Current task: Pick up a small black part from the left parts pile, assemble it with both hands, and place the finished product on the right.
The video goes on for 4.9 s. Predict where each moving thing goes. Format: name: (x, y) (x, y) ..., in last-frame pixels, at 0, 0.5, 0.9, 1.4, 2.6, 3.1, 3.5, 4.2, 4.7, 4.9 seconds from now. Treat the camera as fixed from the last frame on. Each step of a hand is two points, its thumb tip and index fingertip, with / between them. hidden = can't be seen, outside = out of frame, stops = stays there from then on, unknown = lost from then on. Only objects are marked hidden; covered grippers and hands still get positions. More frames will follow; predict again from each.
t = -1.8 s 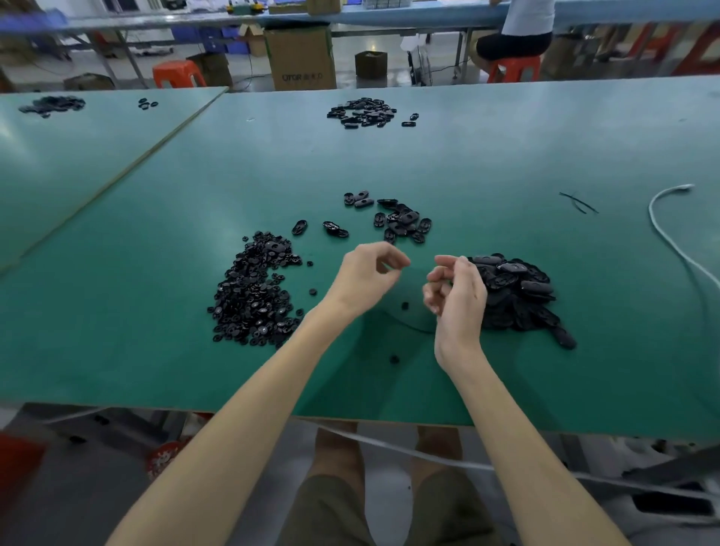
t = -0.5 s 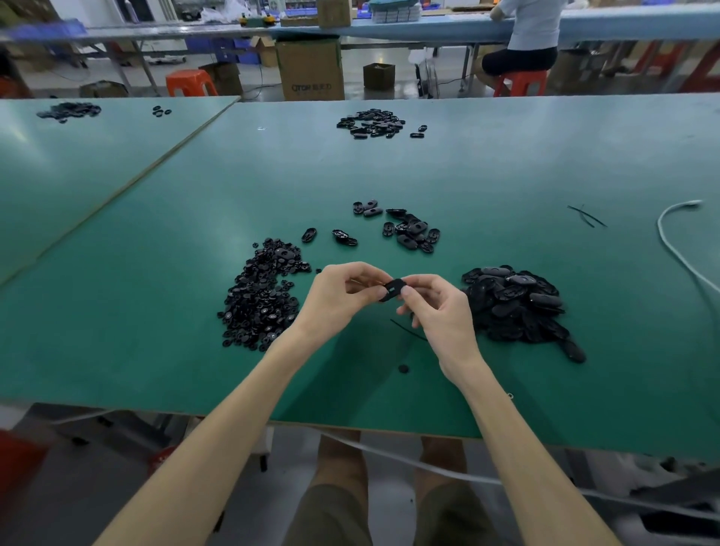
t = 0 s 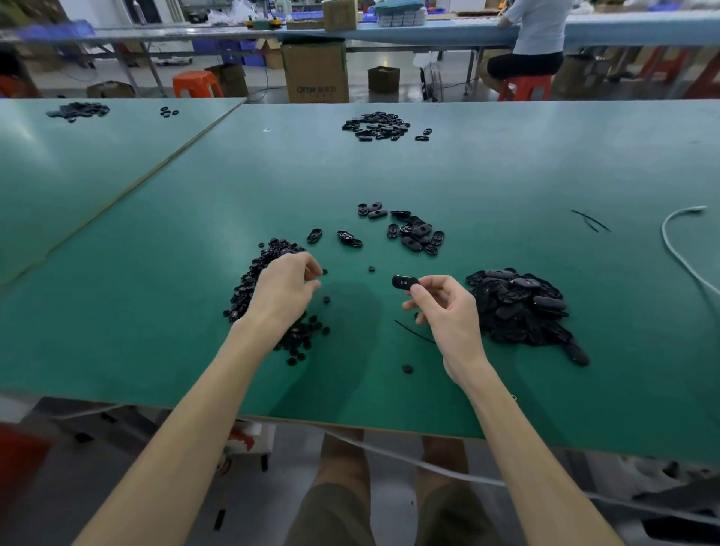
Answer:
black oval plastic shell: (405, 281) (403, 283) (402, 282) (405, 274) (407, 272) (406, 273) (403, 273) (405, 292) (401, 299) (401, 300)
left hand: (315, 281)/(319, 274) (338, 289)/(335, 289) (388, 287)/(381, 282) (404, 289)/(405, 284) (403, 281)/(401, 276) (405, 282)/(403, 278) (402, 278)/(397, 281) (402, 292)/(398, 297) (395, 303)/(399, 305) (395, 303)/(400, 305)

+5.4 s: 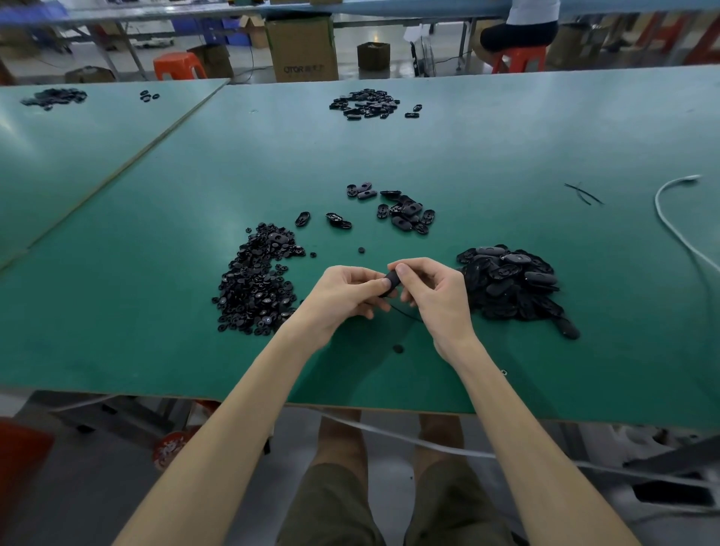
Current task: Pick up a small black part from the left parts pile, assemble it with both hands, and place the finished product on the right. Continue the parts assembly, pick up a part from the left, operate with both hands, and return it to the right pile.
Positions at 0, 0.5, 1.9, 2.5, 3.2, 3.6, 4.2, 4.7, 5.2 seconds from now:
bunch of black oval shells: (406, 215) (406, 215) (406, 215) (409, 214) (401, 252) (400, 259) (391, 255) (380, 250) (380, 250)
left hand: (386, 285)/(389, 288) (386, 284)/(392, 285) (483, 242)/(488, 236) (371, 252)/(399, 214) (381, 271)/(395, 258) (389, 277)/(393, 268) (392, 268)/(394, 256) (365, 277)/(366, 269) (360, 266)/(357, 248)
right hand: (401, 270)/(392, 269) (401, 272)/(394, 269) (427, 267)/(409, 264) (431, 252)/(416, 258) (429, 257)/(417, 259) (424, 262)/(416, 261) (401, 268)/(407, 262) (405, 270)/(409, 269) (406, 269)/(412, 268)

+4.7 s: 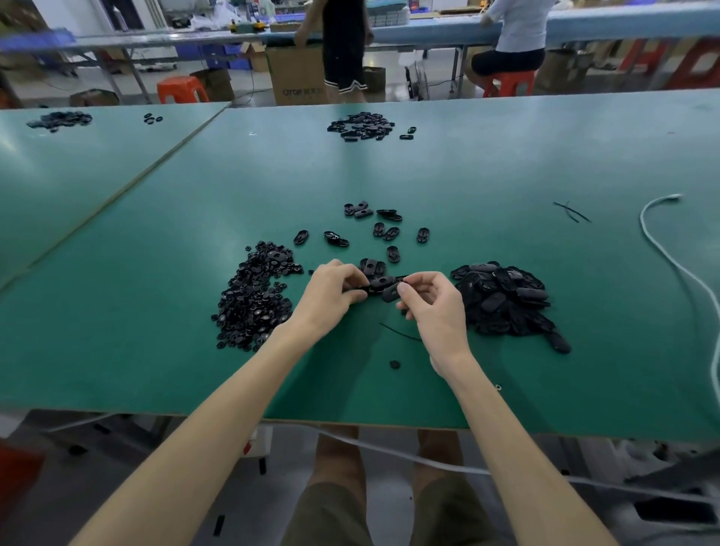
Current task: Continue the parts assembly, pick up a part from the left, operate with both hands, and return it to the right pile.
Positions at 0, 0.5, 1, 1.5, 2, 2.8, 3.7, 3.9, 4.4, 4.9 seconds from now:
left hand: (362, 293)/(363, 285) (357, 283)/(354, 265) (308, 268)/(312, 268) (381, 276)/(381, 270) (379, 280)/(379, 278) (380, 282)/(375, 281) (394, 286)/(392, 285) (389, 287)/(388, 284) stops

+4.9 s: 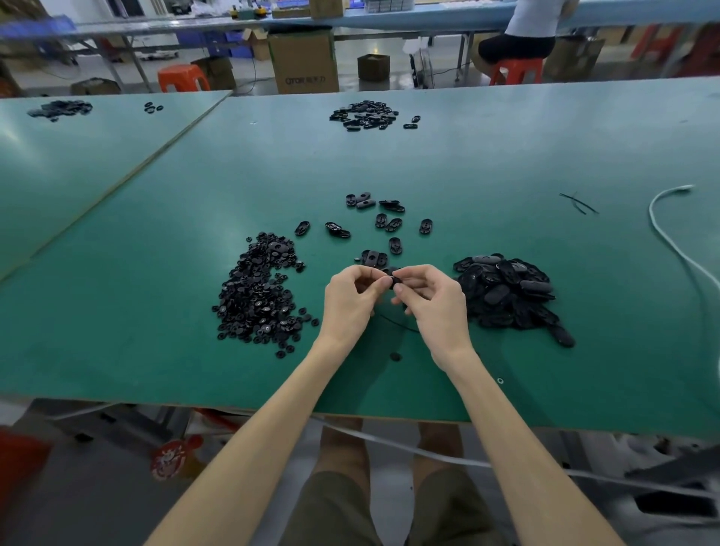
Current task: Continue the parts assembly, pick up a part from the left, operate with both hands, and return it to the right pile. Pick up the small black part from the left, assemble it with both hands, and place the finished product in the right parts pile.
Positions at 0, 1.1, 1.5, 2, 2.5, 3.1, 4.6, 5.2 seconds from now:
black oval plastic shell: hidden hidden hidden hidden hidden hidden (386, 272) (401, 280)
left hand: (387, 279)/(386, 282) (382, 270)/(378, 266) (393, 281)/(393, 273) (394, 286)/(397, 274) (386, 290)/(393, 279) (389, 288)/(392, 277) (385, 275)/(380, 267) (394, 285)/(396, 274)
right hand: (399, 289)/(396, 278) (381, 290)/(389, 287) (401, 274)/(396, 280) (408, 273)/(405, 281) (400, 276)/(398, 286) (404, 275)/(402, 283) (418, 272)/(410, 270) (409, 275)/(405, 273)

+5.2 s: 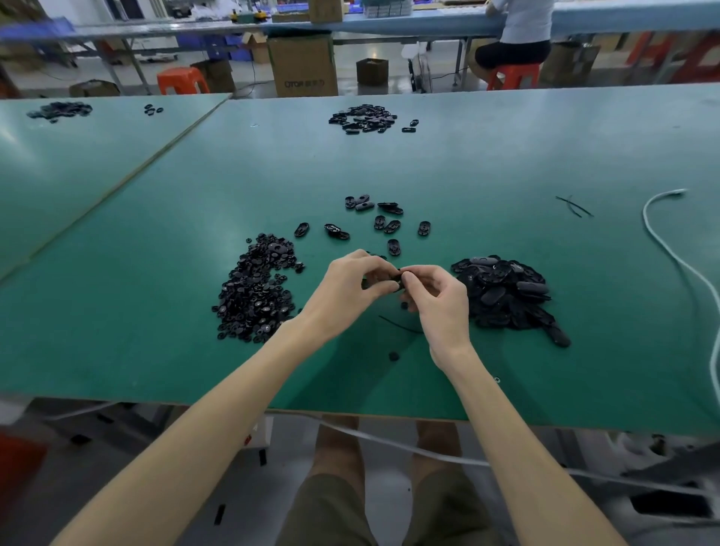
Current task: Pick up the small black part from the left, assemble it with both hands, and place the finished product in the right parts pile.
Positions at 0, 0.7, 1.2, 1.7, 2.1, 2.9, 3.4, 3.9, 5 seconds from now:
black oval plastic shell: (399, 280) (395, 287) (395, 284) (390, 280) (392, 277) (390, 278) (387, 278) (386, 270) (391, 275)
left hand: (393, 285)/(394, 274) (288, 289)/(290, 285) (361, 278)/(368, 276) (371, 275)/(374, 274) (382, 277)/(376, 271) (382, 278)/(382, 278) (383, 276)/(375, 269) (389, 272)/(382, 261) (386, 283)/(395, 264)
right hand: (407, 275)/(403, 274) (406, 280)/(402, 277) (409, 281)/(404, 274) (408, 278)/(406, 273) (405, 276)/(402, 271) (398, 279)/(396, 273) (398, 280)/(396, 273) (397, 279)/(398, 277) (383, 291)/(393, 291)

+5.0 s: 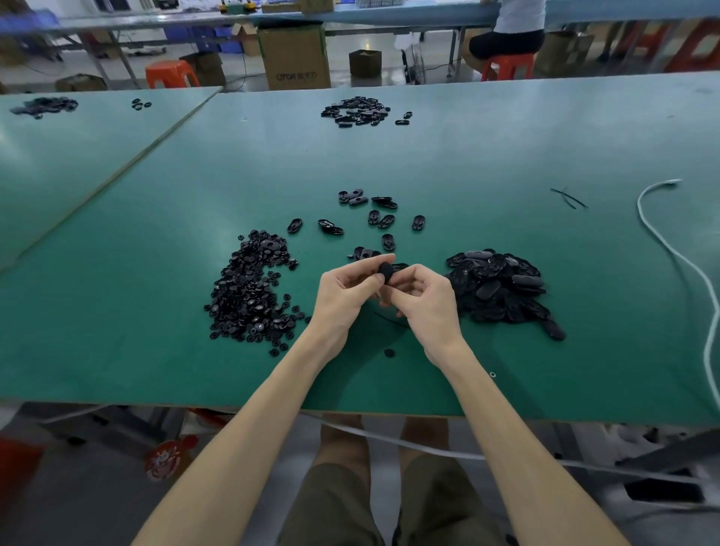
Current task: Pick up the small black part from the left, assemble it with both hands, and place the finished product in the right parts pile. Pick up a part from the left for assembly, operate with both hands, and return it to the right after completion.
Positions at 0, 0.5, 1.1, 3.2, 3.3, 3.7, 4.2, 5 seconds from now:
black oval plastic shell: (366, 279) (366, 279) (366, 279) (366, 279) (366, 279) (372, 281) (385, 273) (387, 271)
left hand: (381, 279)/(389, 260) (378, 283)/(393, 267) (384, 276)/(390, 259) (458, 247)/(472, 237) (428, 236)/(446, 231) (368, 277)/(363, 273) (381, 276)/(377, 269) (370, 278)/(368, 274)

